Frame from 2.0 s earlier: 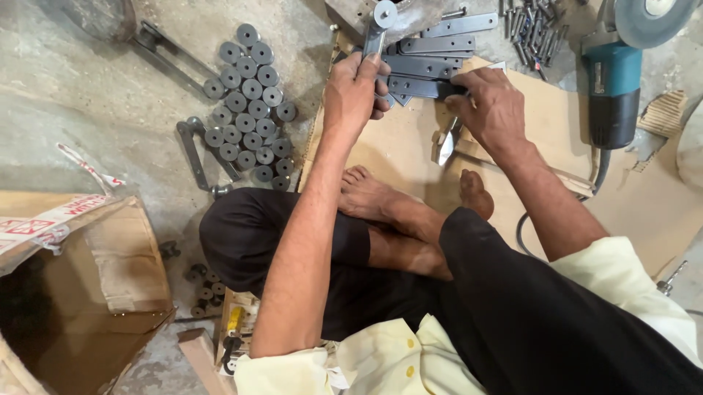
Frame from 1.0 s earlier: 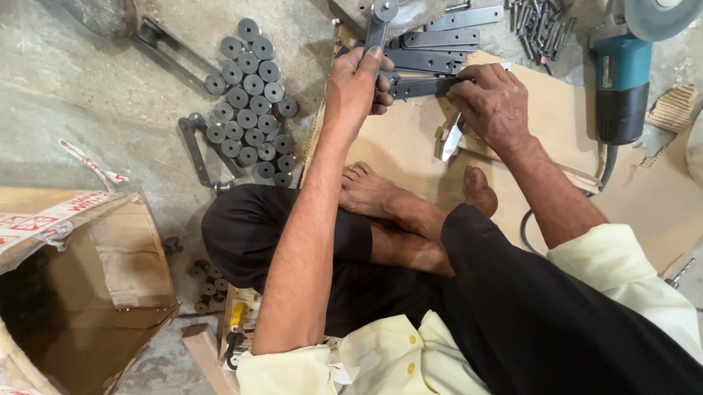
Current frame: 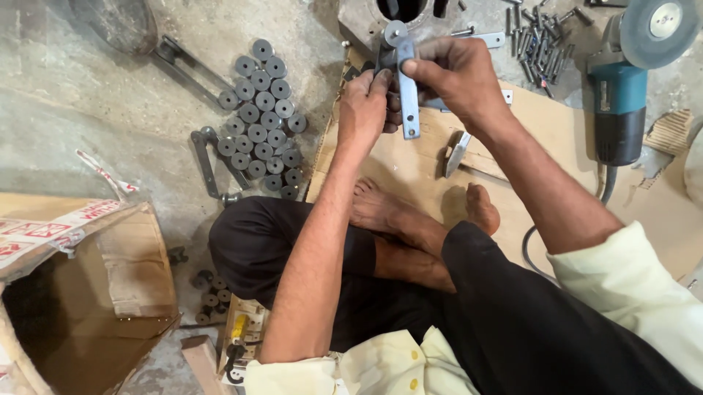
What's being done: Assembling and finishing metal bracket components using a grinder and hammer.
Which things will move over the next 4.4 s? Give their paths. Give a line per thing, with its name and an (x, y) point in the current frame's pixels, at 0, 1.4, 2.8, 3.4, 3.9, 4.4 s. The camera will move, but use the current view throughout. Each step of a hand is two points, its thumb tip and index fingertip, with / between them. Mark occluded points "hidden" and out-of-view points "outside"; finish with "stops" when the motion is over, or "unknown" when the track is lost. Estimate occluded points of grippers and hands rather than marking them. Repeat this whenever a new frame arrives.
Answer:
metal strip with pin and roller: (387, 59) (377, 66) (357, 71) (374, 70) (373, 60) (373, 59)
flat metal strip with holes: (409, 88) (384, 69) (345, 54) (377, 63) stops
teal angle grinder: (621, 86) (621, 86) (610, 66) (561, 141) (538, 121) (506, 88)
left hand: (386, 71)/(395, 86) (365, 64)/(380, 70) (330, 49)/(331, 81) (355, 79)/(357, 89) (354, 76)/(358, 86) (358, 75)/(364, 84)
right hand: (411, 64)/(410, 66) (386, 40)/(393, 60) (643, 67)/(580, 77) (600, 128)/(541, 119) (533, 114)/(538, 101) (485, 114)/(542, 81)

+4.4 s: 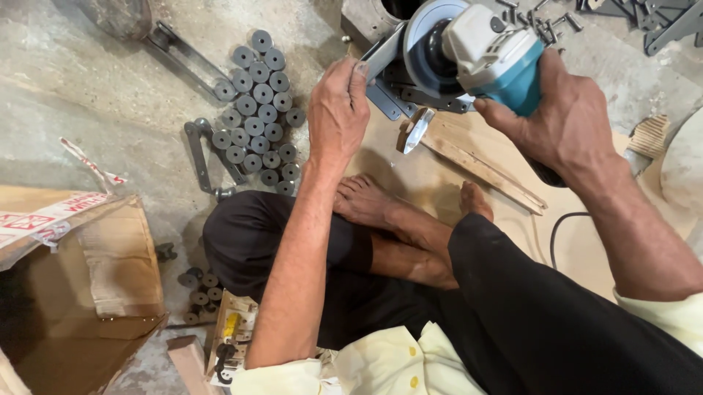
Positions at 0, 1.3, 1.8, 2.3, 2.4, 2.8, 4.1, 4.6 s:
metal strip with pin and roller: (376, 53) (380, 55) (381, 55) (380, 54) (381, 52) (382, 51) (381, 55) (393, 56)
flat metal strip with holes: (381, 57) (385, 60) (386, 60) (384, 59) (386, 57) (387, 54) (386, 56) (396, 56)
teal angle grinder: (512, 79) (514, 77) (513, 87) (512, 83) (516, 81) (519, 84) (557, 93) (639, 134)
left hand: (360, 68)/(365, 77) (363, 65)/(367, 78) (367, 63)/(365, 77) (364, 64)/(369, 75) (363, 65)/(369, 78) (362, 63)/(365, 75) (363, 66)/(365, 75) (389, 73)/(388, 83)
right hand: (485, 110)/(541, 79) (475, 104)/(528, 69) (476, 110)/(526, 80) (477, 106)/(528, 67) (483, 105)/(532, 70) (480, 105)/(529, 75) (546, 91)/(551, 78) (657, 149)/(597, 137)

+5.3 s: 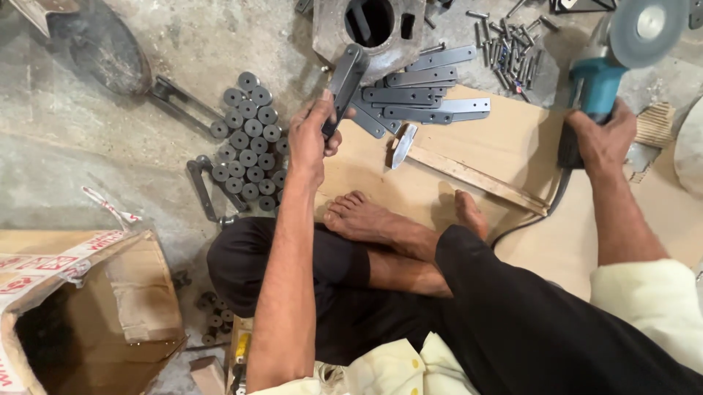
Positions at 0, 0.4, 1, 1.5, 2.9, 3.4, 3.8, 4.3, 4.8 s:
wooden-handled hammer: (461, 172) (461, 172) (553, 95) (573, 107) (500, 74) (500, 118) (443, 97) (459, 77) (429, 101)
left hand: (324, 93)/(328, 116) (327, 90)/(338, 111) (337, 99)/(330, 121) (337, 101)/(329, 120) (339, 95)/(331, 115) stops
right hand: (574, 119)/(587, 114) (478, 174)/(494, 145) (491, 158)/(499, 134) (508, 130)/(496, 117) (474, 119)/(479, 114) (462, 138)/(475, 121) (463, 136)/(473, 137) (453, 136)/(462, 134) (441, 136)/(454, 126)

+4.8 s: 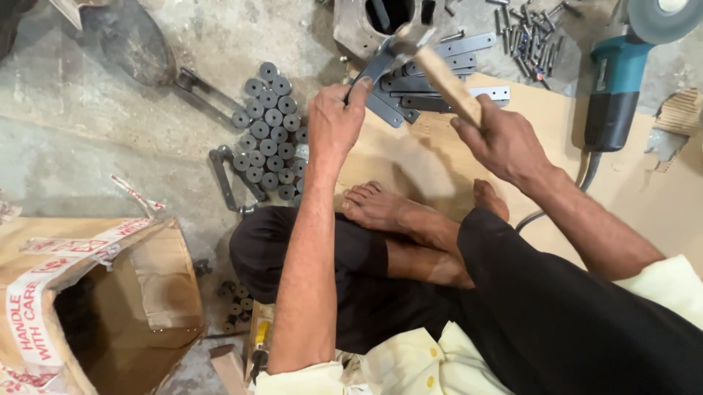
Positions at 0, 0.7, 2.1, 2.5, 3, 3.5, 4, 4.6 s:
metal strip with pin and roller: (372, 69) (410, 127) hidden hidden hidden hidden hidden hidden
flat metal strip with holes: (376, 69) (392, 126) hidden hidden hidden hidden hidden hidden
wooden-handled hammer: (453, 88) (504, 173) stops
flat metal strip with holes: hidden hidden (412, 98) (410, 86) (409, 115) (400, 79) (389, 68) (390, 66)
left hand: (366, 80)/(356, 100) (374, 140)/(391, 172) (339, 153)/(351, 153) (353, 154)/(363, 156) (407, 117)/(413, 121) (388, 72)/(402, 82) stops
right hand: (465, 123)/(477, 113) (468, 141)/(473, 103) (429, 88)/(436, 68) (436, 98)/(439, 82) (485, 101)/(483, 97) (529, 66)/(530, 52) (433, 25)/(438, 5) (399, 33)/(395, 26)

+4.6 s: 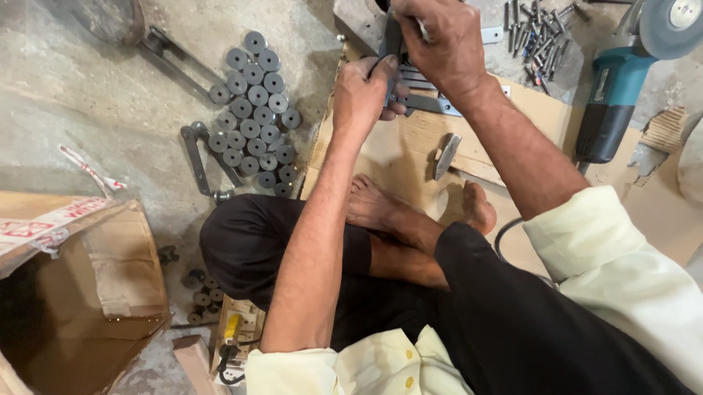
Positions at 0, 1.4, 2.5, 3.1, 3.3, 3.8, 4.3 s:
wooden-handled hammer: (494, 176) (494, 176) (464, 65) (463, 70) (460, 67) (462, 54) (460, 47)
left hand: (391, 55)/(400, 75) (396, 35)/(398, 19) (396, 38)/(393, 26) (388, 43)/(368, 40) (381, 68)/(376, 86) (385, 53)/(385, 86) (383, 55)/(385, 87)

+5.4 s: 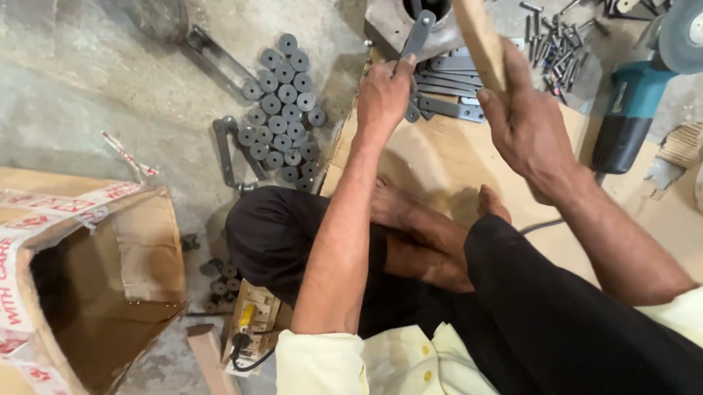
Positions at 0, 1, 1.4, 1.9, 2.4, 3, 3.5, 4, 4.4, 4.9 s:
wooden-handled hammer: (488, 53) (541, 181) stops
flat metal strip with holes: (413, 46) (332, 215) (329, 206) (332, 198) (359, 168) (384, 153) (393, 153) (396, 152) (410, 119) (415, 60)
small metal rivet pin: (426, 21) (320, 193) (328, 177) (332, 165) (370, 143) (391, 129) (398, 130) (402, 127) (415, 85) (431, 33)
round grey roller: (316, 115) (316, 115) (309, 116) (353, 146) (387, 132) (397, 127) (405, 130) (411, 124) (420, 81) (429, 36)
left hand: (409, 55)/(410, 82) (327, 209)/(344, 208) (309, 198)/(342, 212) (310, 181)/(343, 203) (345, 154)/(365, 182) (369, 138)/(388, 173) (379, 140)/(398, 175) (385, 136)/(402, 171) (397, 102)/(425, 129) (409, 65)/(414, 90)
right hand: (483, 93)/(500, 41) (307, 125)/(312, 98) (310, 130)/(314, 96) (361, 132)/(353, 125) (406, 126)/(394, 113) (411, 133)/(407, 124) (418, 131)/(415, 112) (421, 128)/(415, 116) (418, 91)/(429, 71) (445, 107)/(451, 90)

